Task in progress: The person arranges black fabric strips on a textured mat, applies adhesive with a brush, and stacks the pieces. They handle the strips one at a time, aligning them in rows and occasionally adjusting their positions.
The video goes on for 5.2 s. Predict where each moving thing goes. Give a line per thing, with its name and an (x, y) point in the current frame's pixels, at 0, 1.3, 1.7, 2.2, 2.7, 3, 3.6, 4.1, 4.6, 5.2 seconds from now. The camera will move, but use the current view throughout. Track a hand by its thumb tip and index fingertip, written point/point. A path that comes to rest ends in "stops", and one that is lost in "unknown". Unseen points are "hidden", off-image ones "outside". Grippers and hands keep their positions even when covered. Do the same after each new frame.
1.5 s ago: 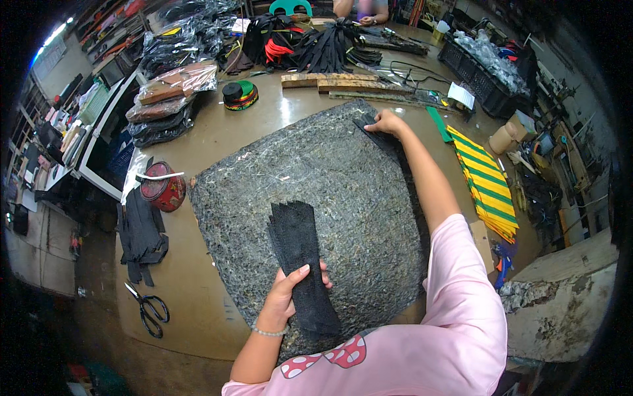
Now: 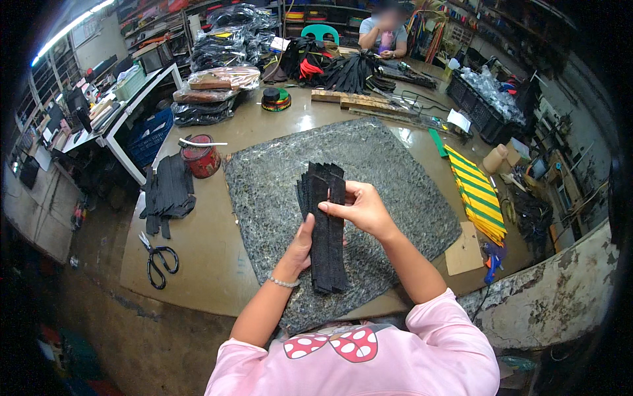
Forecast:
bundle of black fabric strips: (324, 228) (313, 220) (314, 228) (214, 254) stops
left hand: (311, 213)/(335, 214) (316, 211)/(321, 205) (323, 220)/(308, 205) (225, 244)/(209, 234) (228, 245)/(189, 235) (285, 243)/(260, 211) (368, 285)/(354, 204) (320, 247)/(295, 187) (269, 260)/(247, 178) (290, 267)/(267, 186)
right hand: (321, 205)/(325, 199) (328, 245)/(320, 242) (328, 255)/(326, 244) (326, 265)/(317, 252) (325, 277)/(319, 259) (338, 271)/(334, 228) (336, 282)/(358, 237) (340, 317)/(322, 257) (332, 319)/(302, 249) (334, 323)/(298, 244)

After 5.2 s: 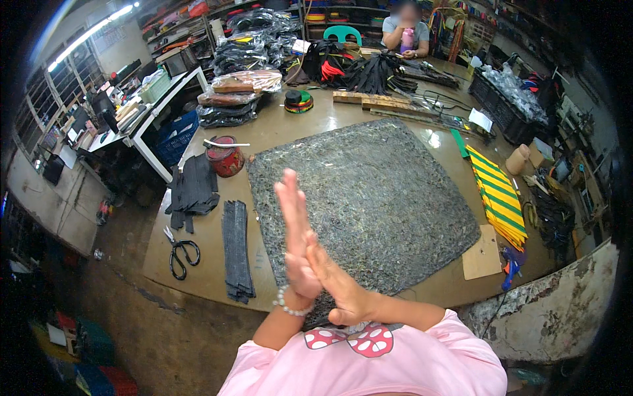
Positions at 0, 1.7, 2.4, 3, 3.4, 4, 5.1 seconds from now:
left hand: (294, 259)/(280, 184) (362, 318)/(370, 219) (366, 280)/(356, 191) (347, 249)/(343, 205) (387, 269)/(391, 216) unknown
right hand: (336, 318)/(309, 239) (379, 299)/(375, 214) (396, 243)/(379, 173) (351, 239)/(357, 190) (408, 247)/(406, 190) (399, 261)/(400, 203) (382, 240)/(365, 222)

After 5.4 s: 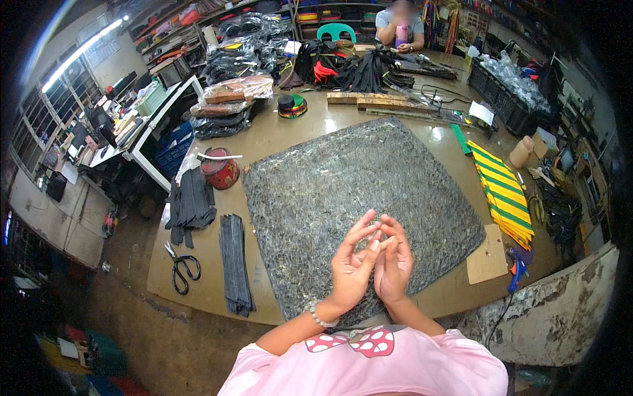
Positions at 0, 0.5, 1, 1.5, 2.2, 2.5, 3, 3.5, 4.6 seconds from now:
left hand: (379, 247)/(376, 225) (397, 264)/(399, 235) (394, 270)/(396, 241) (385, 273)/(383, 241) (379, 279)/(374, 244) (377, 280)/(373, 246) (393, 283)/(404, 262) (379, 271)/(388, 245) (394, 263)/(392, 225)
right hand: (395, 243)/(382, 227) (420, 228)/(402, 241) (420, 233)/(401, 249) (408, 258)/(391, 233) (397, 275)/(408, 231) (405, 254)/(401, 248) (415, 249)/(412, 259) (424, 233)/(418, 223) (420, 235)/(391, 211)

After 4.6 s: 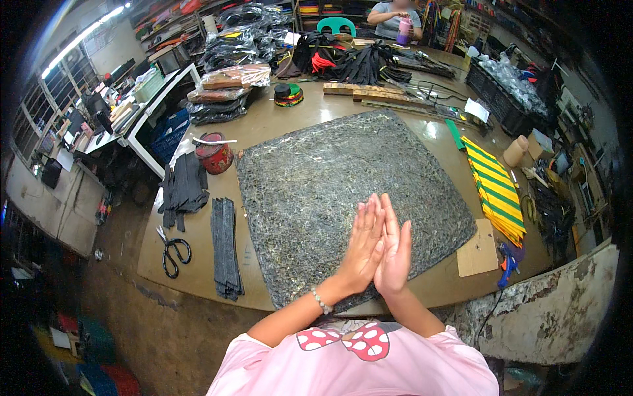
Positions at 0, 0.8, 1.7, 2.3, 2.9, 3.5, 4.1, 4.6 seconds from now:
left hand: (383, 248)/(382, 211) (387, 262)/(387, 254) (366, 254)/(363, 261) (366, 256)/(369, 250) (365, 255)/(368, 246) (358, 247)/(356, 228) (379, 265)/(363, 221) (305, 258)/(309, 247)
right hand: (410, 221)/(382, 197) (445, 196)/(428, 175) (412, 212)/(393, 209) (393, 216)/(375, 220) (384, 221)/(367, 225) (369, 235)/(359, 237) (380, 231)/(386, 243) (436, 220)/(433, 239)

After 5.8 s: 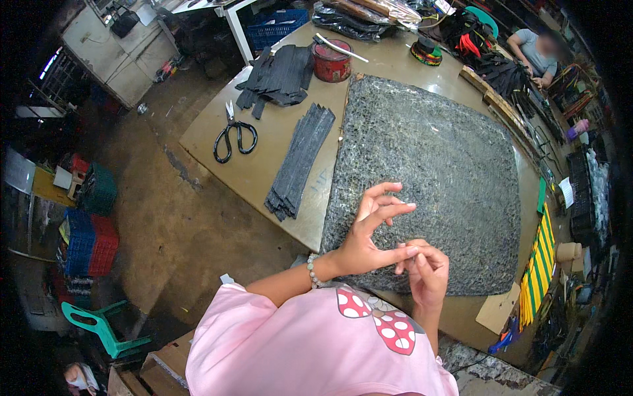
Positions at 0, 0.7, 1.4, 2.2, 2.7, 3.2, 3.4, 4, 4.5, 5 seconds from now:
black fabric strip: hidden hidden (286, 67) (399, 224) (393, 212) (391, 205) (378, 211) stops
left hand: (411, 252)/(413, 207) (265, 89)/(271, 83) (285, 58)/(284, 53) (403, 196)/(406, 173) (379, 173)/(381, 159) (391, 157)/(393, 160) (380, 165)/(373, 157) (306, 74)/(308, 69) (278, 81)/(264, 84) (274, 53)/(269, 56)
right hand: (420, 256)/(409, 249) (513, 279)/(504, 282) (490, 260)/(490, 254) (398, 250)/(398, 232) (396, 265)/(401, 259) (397, 265)/(396, 251) (387, 264)/(382, 250) (400, 261)/(393, 241) (394, 259)/(390, 245) (396, 254)/(392, 242)

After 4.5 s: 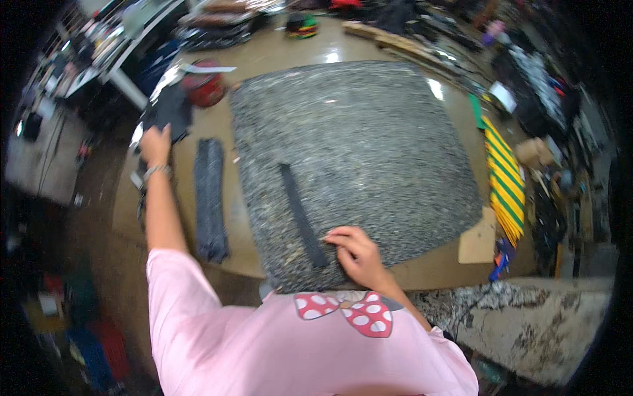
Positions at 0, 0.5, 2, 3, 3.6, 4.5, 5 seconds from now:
black fabric strip: hidden (152, 118) (353, 190) (314, 209) (317, 215) (314, 213) (320, 234)
black fabric strip: hidden hidden (442, 174) (441, 201) stops
left hand: (169, 127)/(158, 135) (146, 109)/(145, 113) (344, 172)/(342, 168) (300, 162)/(292, 155) (290, 171)/(283, 163) (289, 165)/(284, 160) (318, 211)/(309, 180)
right hand: (341, 249)/(330, 239) (341, 244)/(330, 235) (442, 185)/(460, 180) (326, 236)/(327, 217) (329, 235)/(330, 218) (329, 242)/(332, 224) (326, 244)/(329, 224)

